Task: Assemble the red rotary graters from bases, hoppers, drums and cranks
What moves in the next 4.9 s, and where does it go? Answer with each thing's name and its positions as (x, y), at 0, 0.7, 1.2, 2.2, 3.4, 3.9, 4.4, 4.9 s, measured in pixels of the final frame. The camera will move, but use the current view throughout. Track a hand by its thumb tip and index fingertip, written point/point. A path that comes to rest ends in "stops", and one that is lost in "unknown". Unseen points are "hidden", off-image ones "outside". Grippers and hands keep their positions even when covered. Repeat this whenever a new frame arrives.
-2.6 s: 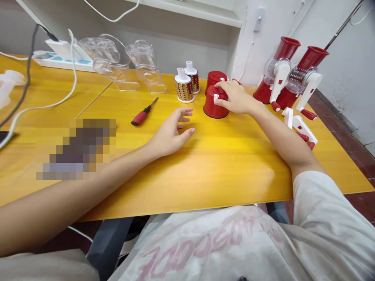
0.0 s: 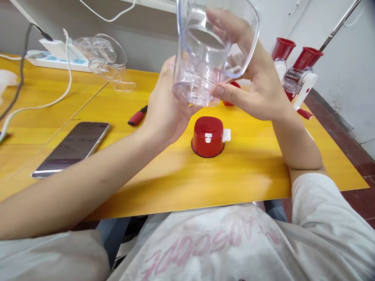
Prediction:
clear plastic hopper: (208, 48) (209, 79) (210, 96) (204, 98) (205, 97) (207, 96) stops

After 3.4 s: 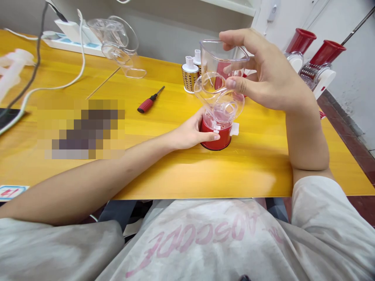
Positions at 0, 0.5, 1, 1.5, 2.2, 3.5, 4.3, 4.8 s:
left hand: (224, 138)/(222, 110) (223, 138)/(222, 112) (223, 139)/(222, 110) (223, 139)/(222, 106) (225, 140)/(222, 105) (221, 139)/(219, 111) (225, 140)/(220, 113) (227, 130)/(223, 107)
right hand: (221, 94)/(211, 46) (216, 88)/(219, 53) (216, 83)/(228, 58) (212, 84)/(228, 58) (217, 81)/(230, 57) unknown

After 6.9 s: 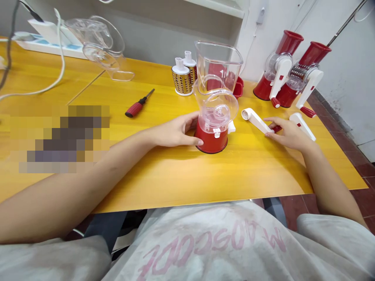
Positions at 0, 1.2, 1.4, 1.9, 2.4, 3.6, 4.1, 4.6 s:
red grater base: (212, 136) (221, 137) (221, 136) stops
clear plastic hopper: (216, 86) (226, 91) stops
perforated steel grater drum: (182, 79) (182, 79) (182, 79) (182, 79) (182, 79) (182, 79) (177, 82) (171, 86)
left hand: (207, 149)/(219, 121) (224, 155)/(219, 125) (226, 152)/(219, 120) (225, 147)/(217, 118) (214, 151)/(213, 113) (186, 116)/(182, 90) unknown
right hand: (265, 134)/(261, 122) (261, 132)/(260, 122) (260, 137)/(262, 133) (261, 135)/(262, 132) (262, 134)/(265, 134) (262, 134)/(265, 133) (261, 134)/(261, 128) (261, 133)/(261, 128)

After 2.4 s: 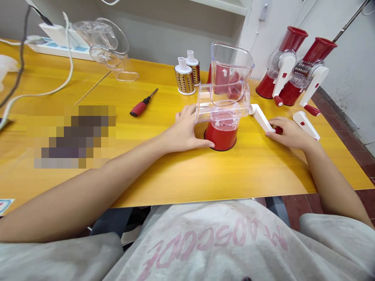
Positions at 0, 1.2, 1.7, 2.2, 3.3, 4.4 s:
perforated steel grater drum: (185, 78) (185, 78) (180, 81) (174, 85) (196, 106) (212, 102)
left hand: (216, 150)/(215, 112) (189, 115)/(185, 90) unknown

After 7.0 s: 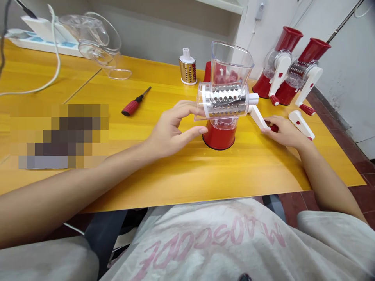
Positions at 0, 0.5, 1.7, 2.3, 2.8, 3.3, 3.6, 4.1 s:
white crank with red grip: (259, 119) (271, 110) (268, 122) (262, 125) (266, 111) (267, 105) stops
left hand: (210, 131)/(207, 121) (214, 120)/(205, 125) (210, 119)/(205, 123) (205, 113)/(203, 120) (204, 113)/(200, 122) (205, 115)/(201, 122) (206, 114)/(202, 121) (215, 131)/(204, 135)
right hand: (260, 129)/(261, 126) (263, 123)/(266, 115) (265, 118)/(259, 122) (266, 122)/(256, 133) (268, 121)/(261, 127) (267, 107)/(265, 110) (270, 99)/(258, 100) (257, 120)/(253, 117)

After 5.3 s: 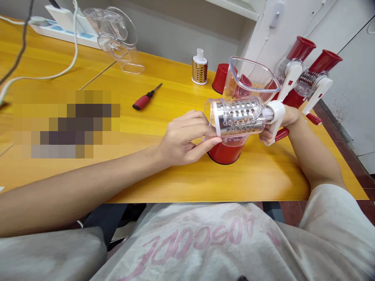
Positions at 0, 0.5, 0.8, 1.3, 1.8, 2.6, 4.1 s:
perforated steel grater drum: (238, 117) (242, 123) (241, 124) (240, 125) (237, 125) (234, 125) (234, 128)
white crank with red grip: (277, 123) (285, 143) (283, 146) (282, 151) (278, 152) (275, 144) (273, 149)
right hand: (272, 122)/(268, 129) (282, 138)/(274, 142) unknown

